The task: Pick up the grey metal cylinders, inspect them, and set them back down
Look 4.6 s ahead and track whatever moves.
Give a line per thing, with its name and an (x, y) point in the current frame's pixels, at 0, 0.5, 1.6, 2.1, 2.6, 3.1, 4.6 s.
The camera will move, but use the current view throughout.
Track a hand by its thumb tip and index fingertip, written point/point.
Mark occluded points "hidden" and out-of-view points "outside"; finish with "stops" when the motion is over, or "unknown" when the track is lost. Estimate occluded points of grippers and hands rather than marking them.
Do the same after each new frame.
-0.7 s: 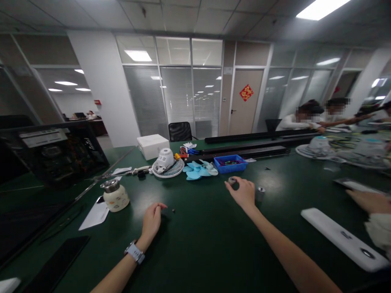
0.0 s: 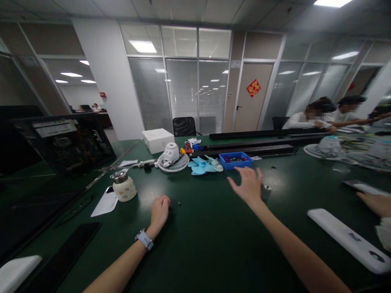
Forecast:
grey metal cylinder: (266, 192) (266, 192) (266, 192) (266, 191) (210, 199) (197, 203) (267, 193)
left hand: (166, 199)/(170, 205) (163, 199)/(167, 206) (167, 199)/(168, 207) (167, 199)/(168, 207) (174, 199)/(179, 201) (196, 198)/(196, 196) (162, 202)/(166, 208)
right hand: (229, 180)/(234, 171) (182, 200)/(182, 200) (262, 180)/(256, 177) (263, 194)/(268, 192) (208, 204)/(211, 199) (194, 210)/(195, 202) (263, 192)/(269, 189)

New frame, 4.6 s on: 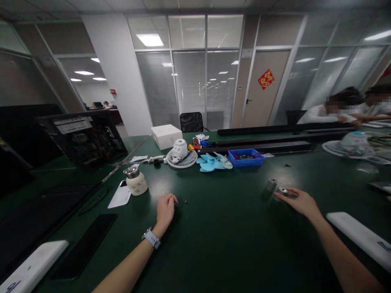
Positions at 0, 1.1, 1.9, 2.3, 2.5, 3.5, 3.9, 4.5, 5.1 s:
grey metal cylinder: (271, 186) (271, 186) (271, 186) (271, 186) (271, 186) (235, 186) (208, 198) stops
left hand: (172, 198)/(177, 204) (221, 267)/(215, 263) (173, 197)/(176, 198) (174, 197)/(177, 199) (174, 198)/(177, 199) (177, 199)/(181, 200) (202, 198)/(202, 193) (205, 190)/(205, 189) (186, 198)/(185, 193)
right hand: (277, 192)/(283, 189) (187, 202)/(187, 196) (283, 185)/(278, 183) (283, 187)/(280, 186) (283, 187)/(282, 187) (235, 187)/(237, 182) (206, 203)/(206, 190) (205, 205)/(205, 194) (207, 201)/(208, 193)

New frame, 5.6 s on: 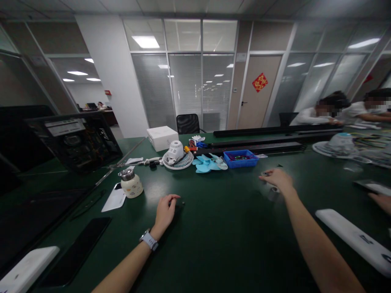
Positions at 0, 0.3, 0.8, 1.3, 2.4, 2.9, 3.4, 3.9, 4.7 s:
grey metal cylinder: (273, 194) (273, 194) (273, 194) hidden (273, 194) (213, 198) (199, 202) stops
left hand: (174, 198)/(179, 197) (174, 199)/(179, 198) (173, 199)/(178, 199) (174, 200)/(179, 199) (174, 200)/(178, 199) (173, 200)/(178, 199) (196, 199)/(196, 195) (185, 195)/(186, 196) (199, 234)/(209, 225)
right hand: (258, 176)/(263, 174) (263, 178)/(268, 175) (183, 206)/(184, 199) (249, 173)/(248, 172) (273, 193)/(277, 192) (211, 204)/(213, 199) (196, 213)/(197, 198) (196, 211)/(197, 201) (197, 209)/(198, 202)

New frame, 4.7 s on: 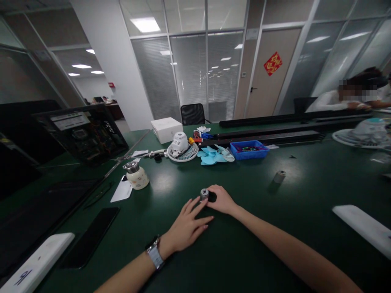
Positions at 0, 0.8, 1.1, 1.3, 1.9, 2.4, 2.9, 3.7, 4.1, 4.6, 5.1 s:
grey metal cylinder: (279, 177) (279, 177) (279, 177) (279, 177) (279, 177) (279, 177) (279, 177) (279, 177) (279, 177) (279, 177) (271, 172)
grey metal cylinder: (204, 195) (206, 192) (207, 191) (207, 191) (223, 188) (292, 188) stops
left hand: (205, 227)/(215, 218) (191, 213)/(194, 205) (192, 207)/(194, 207) (193, 202)/(193, 202) (182, 191)/(182, 190) (177, 193)/(182, 196) (177, 196)/(180, 203) stops
right hand: (203, 202)/(204, 194) (203, 198)/(206, 192) (203, 198)/(206, 191) (203, 198)/(206, 192) (221, 192)/(222, 188) (286, 189)/(294, 188) (195, 202)/(195, 194) (297, 180)/(297, 180) (295, 183)/(295, 183) (280, 176)/(291, 169) (261, 168)/(269, 160)

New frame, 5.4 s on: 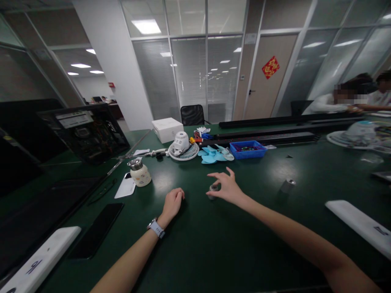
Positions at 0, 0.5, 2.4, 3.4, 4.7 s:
grey metal cylinder: (213, 192) (210, 191) (277, 173) stops
left hand: (180, 193)/(184, 199) (207, 190)/(206, 185) (180, 189)/(185, 193) stops
right hand: (209, 191)/(208, 175) (209, 203)/(210, 183) (272, 168)/(282, 164) (269, 164)/(268, 163) (280, 167)/(283, 168)

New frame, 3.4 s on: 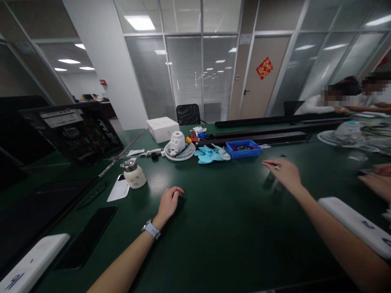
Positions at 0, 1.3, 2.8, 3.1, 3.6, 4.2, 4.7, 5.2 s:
grey metal cylinder: (279, 184) (279, 184) (204, 194) (204, 194) (204, 194) (206, 193) (264, 181) (277, 187)
left hand: (177, 191)/(183, 193) (178, 192)/(183, 194) (184, 190)/(186, 194) (203, 192)/(203, 187) (189, 194)/(190, 190) (181, 190)/(185, 188) (180, 190)/(185, 188) (178, 191)/(185, 190)
right hand: (265, 164)/(264, 163) (275, 167)/(278, 167) (203, 202)/(201, 191) (202, 203)/(201, 190) (203, 202)/(202, 190) (204, 193)/(203, 191) (262, 184)/(263, 180) (263, 186)/(270, 175)

